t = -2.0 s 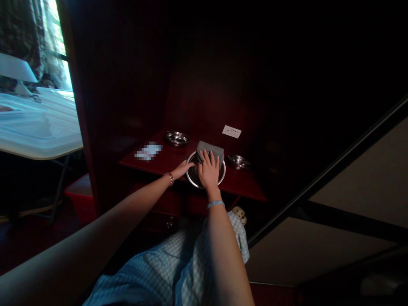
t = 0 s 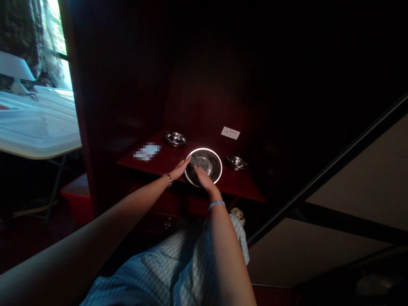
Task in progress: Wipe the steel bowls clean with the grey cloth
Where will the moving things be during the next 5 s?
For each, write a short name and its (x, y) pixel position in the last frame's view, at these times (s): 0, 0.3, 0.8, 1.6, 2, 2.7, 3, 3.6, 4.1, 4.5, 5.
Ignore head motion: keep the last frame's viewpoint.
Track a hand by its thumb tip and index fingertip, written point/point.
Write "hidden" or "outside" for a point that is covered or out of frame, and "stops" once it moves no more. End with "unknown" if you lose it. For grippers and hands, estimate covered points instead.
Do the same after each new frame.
grey cloth: (201, 164) (194, 169) (198, 175) (215, 167) (213, 162) (204, 163) (202, 164) (196, 171) (193, 173) (199, 175) (210, 175)
right hand: (194, 165)/(190, 162) (194, 166)/(188, 167) (200, 172)/(201, 176) (205, 172)/(205, 166) (201, 168)/(201, 159) (194, 170)/(192, 160) (193, 169)/(190, 162) (192, 168)/(188, 173) (189, 176)/(191, 175) (195, 176)/(197, 177) (201, 175)/(203, 175)

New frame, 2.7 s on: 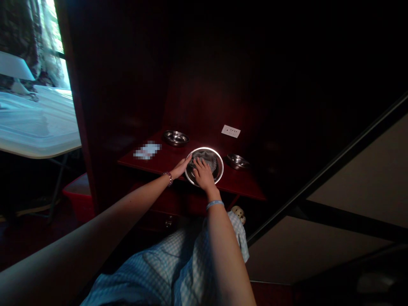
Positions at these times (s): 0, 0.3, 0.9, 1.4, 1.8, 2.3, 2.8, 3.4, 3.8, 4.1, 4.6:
grey cloth: (205, 162) (202, 163) (196, 169) (193, 172) (199, 173) (210, 173) (207, 174) (204, 176) (203, 176) (205, 174) (214, 172)
right hand: (194, 169)/(193, 159) (193, 168)/(190, 161) (192, 166)/(189, 172) (189, 174)/(192, 173) (196, 175)/(197, 175) (201, 173)/(203, 173) unknown

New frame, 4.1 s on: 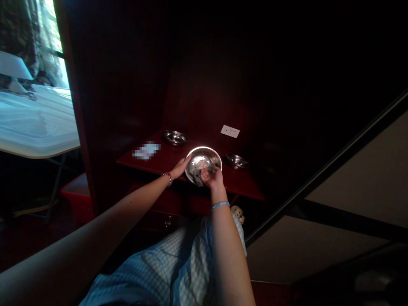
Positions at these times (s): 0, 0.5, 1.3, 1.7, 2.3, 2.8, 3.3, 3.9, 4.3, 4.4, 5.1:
grey cloth: (204, 174) (213, 172) (207, 173) (207, 174) (203, 176) (193, 173) (194, 172) (197, 171) (199, 169) stops
right hand: (211, 166)/(209, 167) (214, 163)/(211, 163) (203, 167)/(202, 167) (202, 169)/(203, 173) (203, 171)/(205, 174) (189, 172)/(189, 173) (187, 179)/(188, 169) (197, 167)/(194, 168) unknown

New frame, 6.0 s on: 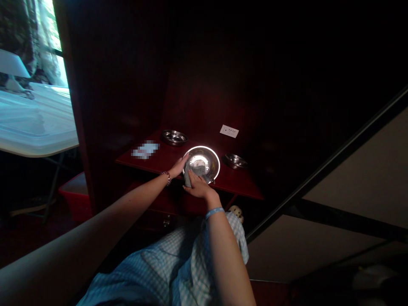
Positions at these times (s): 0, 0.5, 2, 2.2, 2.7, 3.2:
grey cloth: (196, 174) (197, 173) (191, 169) (191, 165) (224, 161) hidden
left hand: (190, 152)/(193, 156) (190, 152)/(194, 158) (186, 148)/(194, 152) (183, 147)/(194, 149) (185, 148)/(195, 151) (186, 152)/(187, 155)
right hand: (182, 187)/(188, 170) (189, 177)/(189, 170) (193, 178)/(187, 165) (196, 174)/(189, 162) (217, 154)/(213, 151) unknown

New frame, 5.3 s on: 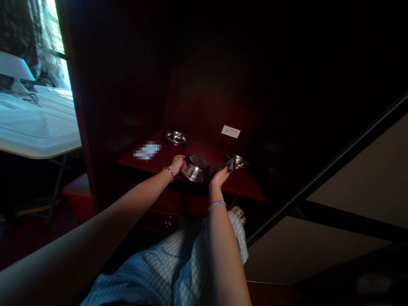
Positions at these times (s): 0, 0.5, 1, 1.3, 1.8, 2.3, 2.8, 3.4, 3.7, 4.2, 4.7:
grey cloth: (229, 164) (221, 163) (213, 162) (210, 163) (199, 164) (200, 166) (211, 167) (212, 168) (209, 165) (204, 166) (196, 164)
left hand: (186, 154)/(187, 154) (185, 157)/(184, 158) (187, 156)/(188, 158) (185, 158)/(188, 158) (188, 160)/(191, 157) (187, 159)/(192, 159) (188, 160)/(192, 160) (188, 160)/(193, 160) (186, 159)/(192, 159) (186, 159)/(190, 158) (186, 160)/(189, 160)

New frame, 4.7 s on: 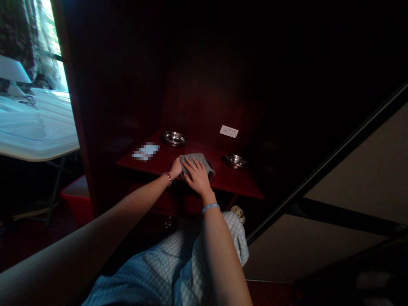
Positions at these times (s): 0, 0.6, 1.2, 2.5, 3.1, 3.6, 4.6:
grey cloth: (195, 164) (201, 165) (209, 169) (195, 164) (200, 164) (208, 166) (210, 169)
right hand: (186, 174)/(182, 162) (189, 168)/(192, 158) (207, 166)/(210, 162) (185, 172)/(181, 161) (190, 167)/(191, 157) (199, 164)/(201, 158) (207, 165)/(212, 162)

